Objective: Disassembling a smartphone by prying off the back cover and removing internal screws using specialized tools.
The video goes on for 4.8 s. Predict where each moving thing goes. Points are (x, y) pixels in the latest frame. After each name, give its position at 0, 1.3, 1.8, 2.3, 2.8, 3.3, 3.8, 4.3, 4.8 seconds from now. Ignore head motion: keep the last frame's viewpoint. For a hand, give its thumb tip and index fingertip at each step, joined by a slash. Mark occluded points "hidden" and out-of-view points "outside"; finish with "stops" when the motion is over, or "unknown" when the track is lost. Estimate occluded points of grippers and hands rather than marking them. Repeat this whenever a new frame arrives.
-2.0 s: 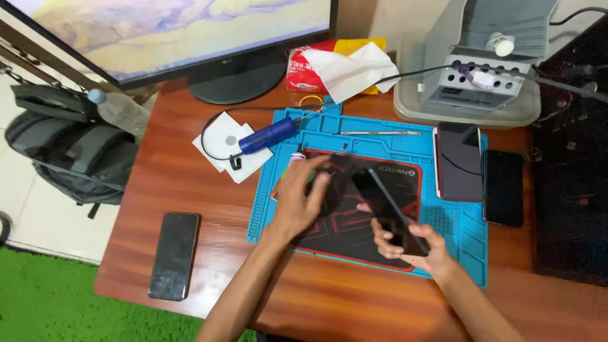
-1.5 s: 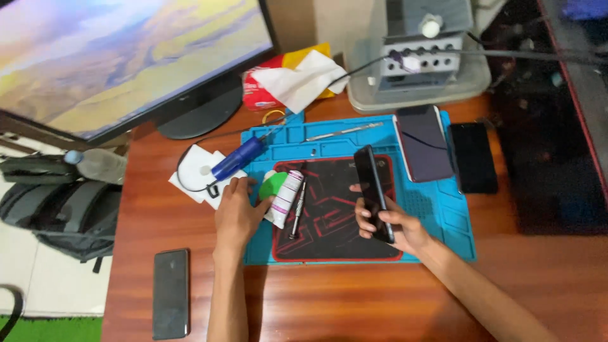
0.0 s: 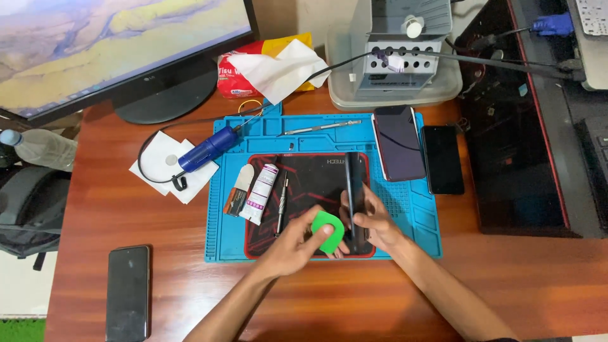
black smartphone: (352, 198) (364, 142) (374, 142) (365, 144) (365, 147) (366, 146) (370, 147) (364, 150) (361, 152)
green plastic pry pick: (328, 231) (329, 206) (336, 201) (331, 198) (330, 202) (334, 200) stops
left hand: (340, 233)/(342, 236) (343, 202)/(339, 208) (342, 207)/(334, 211) (340, 200)/(331, 205) (342, 205)/(334, 211) (340, 206)/(330, 212) (343, 209)/(335, 212) (343, 207)/(337, 210) (342, 204)/(335, 209)
right hand: (354, 219)/(348, 192) (346, 163)/(345, 112) (348, 157)/(373, 105) (341, 158)/(361, 112) (341, 163)/(358, 123) (339, 162)/(367, 122) (341, 163)/(368, 123) (340, 164)/(360, 128) (338, 163)/(357, 135)

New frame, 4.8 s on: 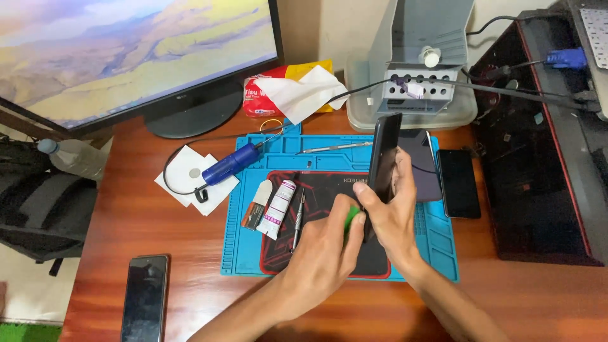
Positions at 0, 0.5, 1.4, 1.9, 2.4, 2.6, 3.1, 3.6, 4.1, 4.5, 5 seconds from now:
black smartphone: (381, 173) (386, 175) (385, 173) (368, 186) (360, 191) (354, 188) (346, 188) (360, 183) (394, 176) stops
green plastic pry pick: (351, 217) (356, 224) (353, 219) (335, 210) (293, 180) (267, 184) (261, 185) (252, 187) (242, 189) stops
metal pry blade with black and orange handle: (257, 204) (257, 204) (257, 204) (257, 204) (257, 204) (257, 204) (256, 209) (281, 168) (363, 229) stops
left hand: (363, 221)/(356, 226) (374, 225)/(365, 230) (366, 221)/(358, 226) (353, 208)/(344, 216) (299, 164)/(303, 170) (275, 175)/(276, 170) (268, 202)/(253, 179) (293, 165)/(296, 158) (377, 231)/(369, 245) (376, 230)/(368, 243) (373, 229)/(366, 239)
right hand: (359, 183)/(376, 157) (369, 180)/(368, 151) (368, 180)/(373, 168) (365, 191)/(361, 167) (364, 167)/(332, 186) (342, 181)/(334, 174) (333, 186)/(324, 164) (348, 177)/(340, 169) (384, 171)/(374, 142) (384, 172)/(378, 143) (377, 173)/(382, 138)

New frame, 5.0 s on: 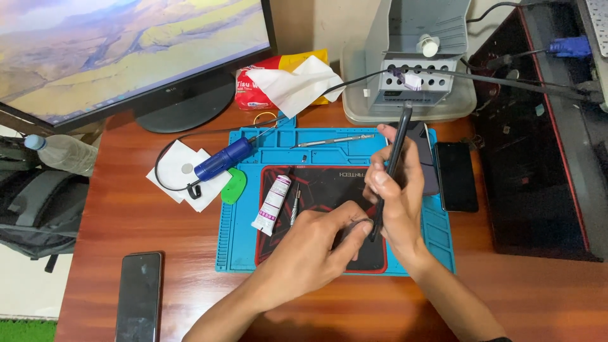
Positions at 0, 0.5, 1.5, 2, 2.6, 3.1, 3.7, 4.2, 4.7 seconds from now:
black smartphone: (391, 169) (384, 170) (354, 186) (366, 183) (388, 175) (406, 173) (380, 178) (376, 178) (370, 174)
green plastic pry pick: (234, 185) (234, 185) (234, 185) (234, 185) (234, 179) (231, 175) (337, 211) (345, 220) (340, 212)
metal pry blade with black and orange handle: (356, 226) (356, 227) (338, 229) (343, 232) (353, 231) (374, 232) (348, 232) hidden hidden
left hand: (368, 226)/(361, 237) (365, 223)/(354, 237) (356, 220)/(340, 246) (353, 206)/(346, 225) (243, 194)/(224, 180) (238, 190)/(223, 190) (338, 206)/(333, 217) (351, 221)/(348, 217) (351, 212)/(334, 218)
right hand: (374, 168)/(379, 131) (372, 171)/(374, 131) (357, 174)/(335, 152) (374, 165)/(343, 154) (407, 140)/(380, 172) (433, 137)/(397, 173) (394, 162)/(357, 147) (384, 166)/(361, 144) (367, 169)/(362, 152)

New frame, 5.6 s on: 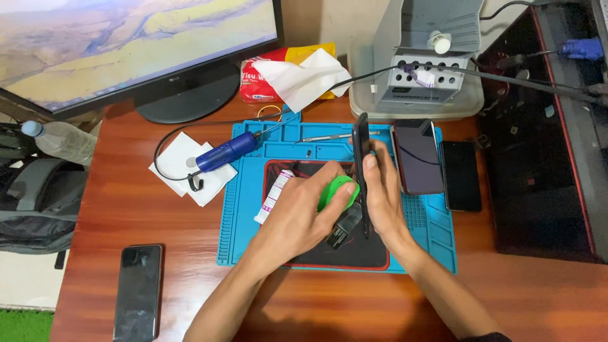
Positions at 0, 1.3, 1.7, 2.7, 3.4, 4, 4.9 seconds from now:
black smartphone: (362, 176) (348, 191) (352, 192) (371, 220) (380, 231) (370, 245) (403, 241)
green plastic pry pick: (338, 193) (316, 188) (310, 174) (294, 180) (322, 199) (330, 209) (327, 212)
metal pry blade with black and orange handle: (345, 226) (307, 220) stops
left hand: (348, 187)/(343, 198) (331, 173)/(332, 188) (319, 156)/(325, 172) (301, 180)/(312, 181) (304, 190)/(310, 200) (326, 213)/(324, 211) (293, 206)/(317, 220)
right hand: (373, 155)/(354, 142) (320, 219)/(332, 131) (324, 219)/(323, 135) (353, 231)/(315, 174) (365, 234)/(324, 232) (349, 263)/(333, 258) (377, 251)/(332, 219)

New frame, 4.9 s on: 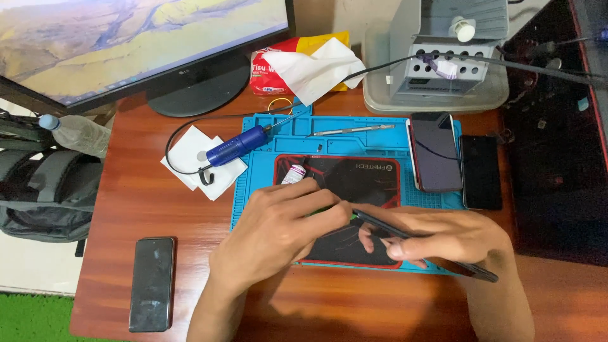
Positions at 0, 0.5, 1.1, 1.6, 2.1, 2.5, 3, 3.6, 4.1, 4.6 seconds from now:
black smartphone: (420, 243) (408, 226) (386, 213) (386, 213) (381, 198) (383, 195) (399, 199) (397, 208) (393, 217) (396, 209)
green plastic pry pick: (342, 214) (329, 195) hidden hidden (332, 172) (336, 172) (338, 165) (350, 172) (345, 174) (351, 167)
left hand: (306, 205)/(330, 220) (325, 189)/(337, 197) (328, 192)/(335, 187) (332, 185)/(335, 188) (328, 172)/(331, 177) (346, 172)/(348, 177) (346, 161)/(349, 171) (343, 170)/(345, 183) (349, 176)/(340, 189) (363, 175)/(367, 180)
right hand: (393, 253)/(346, 217) (369, 223)/(363, 233) (355, 200)/(367, 231) (355, 198)/(365, 233) (365, 198)/(340, 197) (364, 196)/(349, 203) (374, 198)/(369, 212) (389, 222)/(362, 217) (373, 213)/(352, 217) (382, 209)/(371, 204)

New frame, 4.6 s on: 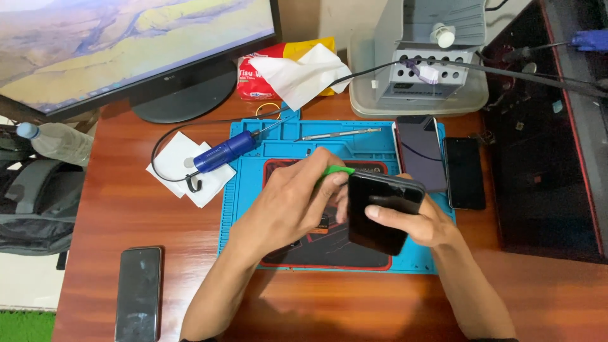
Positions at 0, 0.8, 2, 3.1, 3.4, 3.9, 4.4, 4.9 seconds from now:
black smartphone: (383, 211) (377, 212) (385, 199) (459, 179) (448, 179) (463, 168) (493, 169) (460, 161)
green plastic pry pick: (337, 171) hidden (353, 179) hidden hidden hidden (370, 194) (338, 182)
left hand: (349, 179)/(353, 184) (327, 189)/(333, 198) (350, 186)/(357, 189) (338, 200)/(351, 205) (339, 203)/(355, 201) (339, 202)/(353, 199) (370, 200)/(364, 204) (373, 188)/(349, 174)
right hand: (370, 212)/(358, 207) (366, 207)/(363, 218) (371, 189)/(353, 164) (479, 174)/(460, 137) (461, 175)/(436, 137) (480, 159)/(456, 120) (538, 158)/(524, 111) (534, 164)/(532, 107)

